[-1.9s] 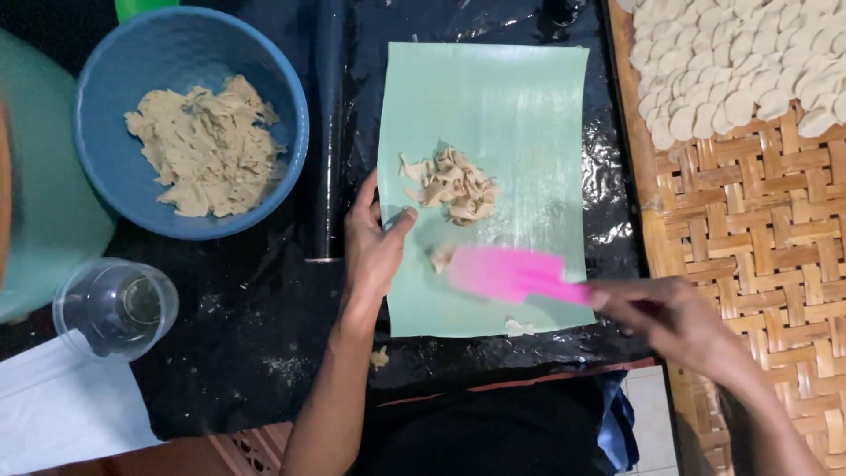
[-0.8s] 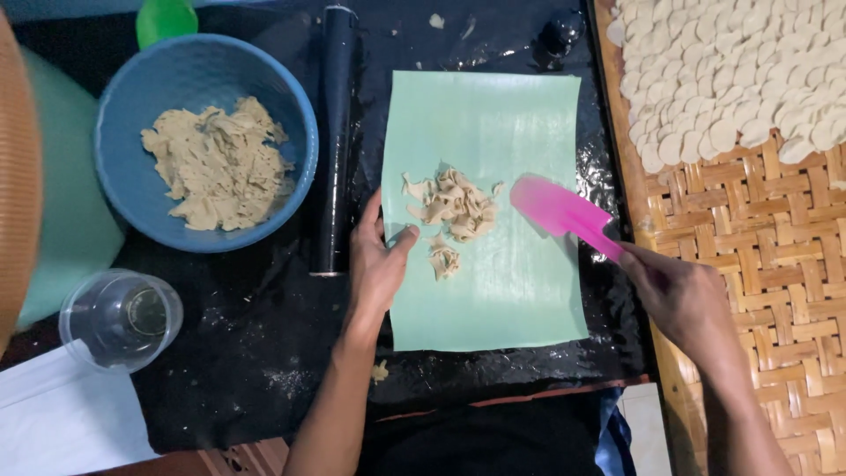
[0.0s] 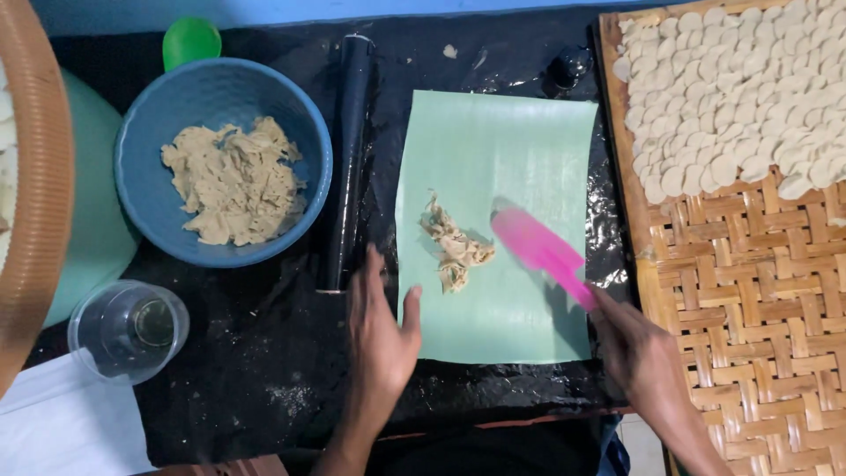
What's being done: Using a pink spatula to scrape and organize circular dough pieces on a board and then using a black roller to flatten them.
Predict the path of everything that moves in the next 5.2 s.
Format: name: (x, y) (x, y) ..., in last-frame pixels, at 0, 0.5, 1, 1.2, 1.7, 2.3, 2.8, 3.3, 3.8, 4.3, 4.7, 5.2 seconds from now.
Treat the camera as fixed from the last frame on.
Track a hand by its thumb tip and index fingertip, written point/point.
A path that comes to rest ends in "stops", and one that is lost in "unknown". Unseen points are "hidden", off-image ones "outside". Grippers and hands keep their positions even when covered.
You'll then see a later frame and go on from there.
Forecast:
pink spatula: (553, 260) (525, 304) (499, 258) (482, 262) (515, 247) (503, 254) (631, 226) (668, 210) (657, 200) stops
black roller: (345, 164) (345, 164) (345, 164) (345, 164) (345, 164) (345, 164) (345, 164) (348, 190) (427, 199) (389, 201) (387, 205) (386, 208)
small portion of beige dough: (455, 246) (426, 249) (428, 249) (430, 253) (435, 250) (434, 256) (451, 262) (451, 262) (441, 257) (441, 259) (456, 248) (432, 258)
left hand: (419, 287)/(368, 241) (444, 341)/(360, 281) (445, 334)/(380, 284) (443, 332)/(381, 284) (441, 331)/(385, 284) (442, 333)/(387, 286) (427, 307)/(380, 260) (369, 283)/(317, 240) (394, 287)/(362, 251) (375, 291)/(340, 259) stops
right hand: (600, 322)/(595, 287) (583, 354)/(576, 327) (549, 326)/(545, 285) (548, 325)/(534, 287) (567, 300)/(561, 268) (572, 296)/(549, 261) (669, 298)/(668, 269) (676, 288)/(686, 251) (462, 291)/(471, 268) (483, 288)/(468, 273) (468, 264)/(471, 246) (447, 290)/(455, 255)

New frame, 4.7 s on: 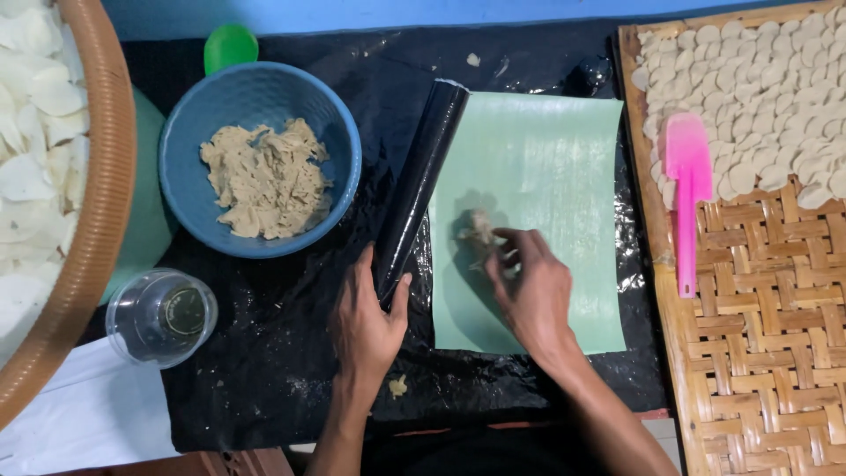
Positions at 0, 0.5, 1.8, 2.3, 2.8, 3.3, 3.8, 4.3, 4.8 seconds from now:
black roller: (416, 194) (416, 197) (483, 253) (489, 231) (487, 257) (478, 252) (483, 241) (485, 213) (481, 237)
small portion of beige dough: (484, 238) (461, 245) (460, 272) stops
left hand: (406, 275)/(370, 244) (406, 275)/(373, 241) (457, 211)/(425, 159) (462, 197)/(442, 158) (454, 290)/(449, 246) (452, 279)/(437, 225) (466, 240)/(445, 194) (466, 156)/(435, 102) (449, 259)/(445, 216)
right hand: (495, 253)/(498, 237) (476, 276)/(484, 242) (519, 214)/(519, 168) (503, 154)/(537, 92) (512, 177)/(527, 138) (516, 222)/(522, 201) (516, 214)/(523, 172) (511, 133)/(526, 88) (519, 203)/(529, 170)

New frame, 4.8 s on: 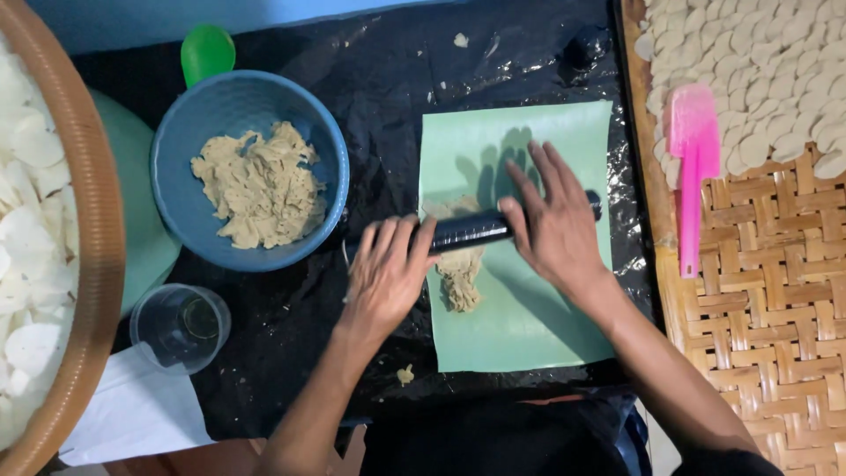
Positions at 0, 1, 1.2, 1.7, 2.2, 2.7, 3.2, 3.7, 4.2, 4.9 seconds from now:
black roller: (472, 230) (466, 225) (465, 235) (462, 249) (468, 256) (467, 266) (475, 222) (462, 199) (461, 221) (465, 208)
left hand: (437, 260)/(428, 218) (450, 247)/(418, 202) (446, 273)/(430, 231) (468, 284)/(460, 275) (433, 285)/(424, 248) (409, 287)/(418, 252) (443, 210)/(413, 164) (428, 165)/(401, 117) (434, 255)/(418, 213) (433, 184)/(399, 134)
right hand: (503, 201)/(512, 163) (459, 178)/(481, 106) (468, 172)/(486, 114) (414, 285)/(408, 266) (466, 219)/(458, 207) (501, 260)/(513, 227) (502, 194)/(513, 146) (491, 143)/(482, 129) (500, 163)/(500, 144) (473, 162)/(482, 107)

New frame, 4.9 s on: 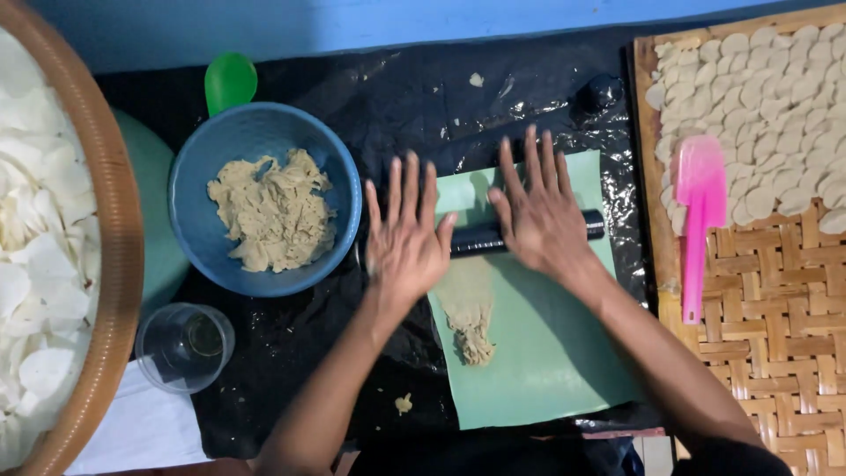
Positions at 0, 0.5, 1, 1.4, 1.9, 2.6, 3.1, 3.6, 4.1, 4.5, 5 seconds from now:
black roller: (482, 238) (473, 208) (482, 282) (479, 243) (484, 284) (479, 267) (477, 221) (474, 224) (484, 264) (479, 307) (480, 272)
light green plastic mat: (527, 288) (527, 288) (527, 288) (527, 288) (527, 288) (527, 288) (527, 288) (527, 288) (527, 288) (527, 288) (522, 272)
left hand: (452, 213)/(421, 164) (444, 231)/(429, 191) (450, 307)/(443, 274) (453, 231)/(429, 187) (464, 305)/(434, 256) (464, 273)/(415, 220) (450, 197)/(413, 152) (457, 219)/(419, 165) (444, 286)/(444, 247) (446, 330)/(437, 291) (435, 289)/(440, 250)
right hand: (492, 195)/(504, 142) (508, 110)/(517, 97) (510, 276)/(516, 240) (497, 206)/(522, 154) (505, 281)/(531, 228) (501, 241)/(523, 190) (489, 141)/(515, 92) (491, 149)/(511, 118) (513, 216)/(529, 178) (509, 307)/(526, 255) (499, 432)/(501, 383)

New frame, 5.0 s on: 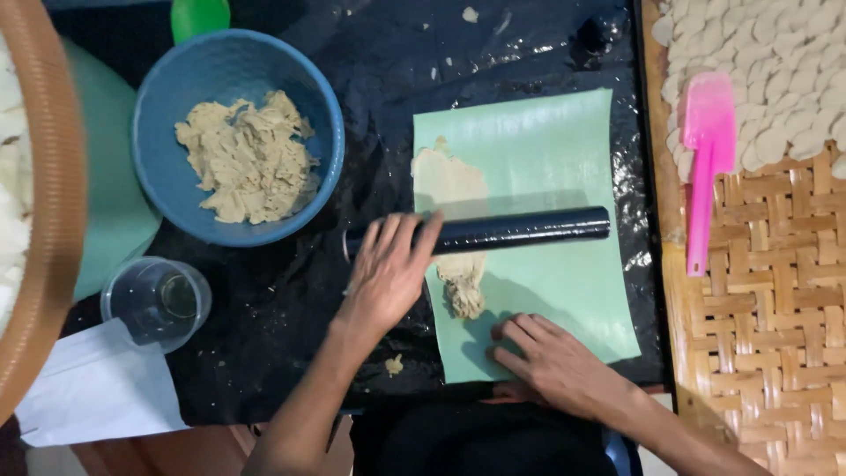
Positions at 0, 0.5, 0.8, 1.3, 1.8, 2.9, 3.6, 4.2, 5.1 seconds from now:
black roller: (476, 234) (472, 210) (480, 208) (493, 243) (492, 213) (493, 200) (495, 207) (488, 176) (493, 233)
light green plastic mat: (521, 238) (530, 157) (528, 166) stops
small portion of beige dough: (453, 225) (464, 141) (467, 153) (467, 153) (467, 153) (467, 153) (467, 153) (467, 153) (462, 179)
left hand: (429, 254)/(434, 211) (427, 239)/(424, 190) (458, 220)/(431, 173) (451, 264)/(432, 210) (455, 188)/(421, 128) (453, 163)/(416, 107) (458, 182)/(419, 130) (435, 99)/(387, 45) (430, 248)/(426, 203)
right hand: (497, 399)/(498, 350) (496, 282)/(503, 248) (495, 171)/(517, 108) (506, 261)/(540, 208) (508, 184)/(529, 133) (504, 155)/(523, 102) (506, 182)/(534, 126) (509, 96)/(540, 47) (498, 317)/(486, 298)

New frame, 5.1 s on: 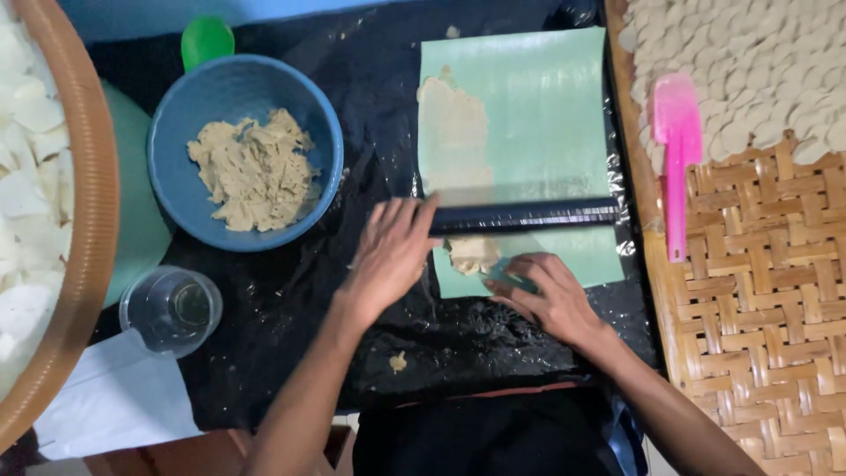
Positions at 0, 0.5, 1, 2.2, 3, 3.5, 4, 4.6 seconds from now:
black roller: (489, 218) (491, 213) (497, 199) (496, 216) (494, 206) (491, 217) (485, 171) (494, 235)
light green plastic mat: (518, 164) (513, 133) stops
small portion of beige dough: (459, 173) (456, 152) stops
left hand: (432, 234)/(427, 193) (444, 239)/(437, 200) (453, 197)/(426, 150) (455, 250)/(434, 201) (447, 198)/(421, 153) (448, 214)/(420, 168) (444, 128)/(404, 83) (443, 246)/(423, 202)
right hand: (498, 298)/(486, 279) (500, 211)/(509, 166) (508, 182)/(532, 131) (515, 235)/(542, 190) (512, 194)/(541, 145) (508, 209)/(537, 163) (502, 120)/(545, 70) (488, 287)/(541, 198)

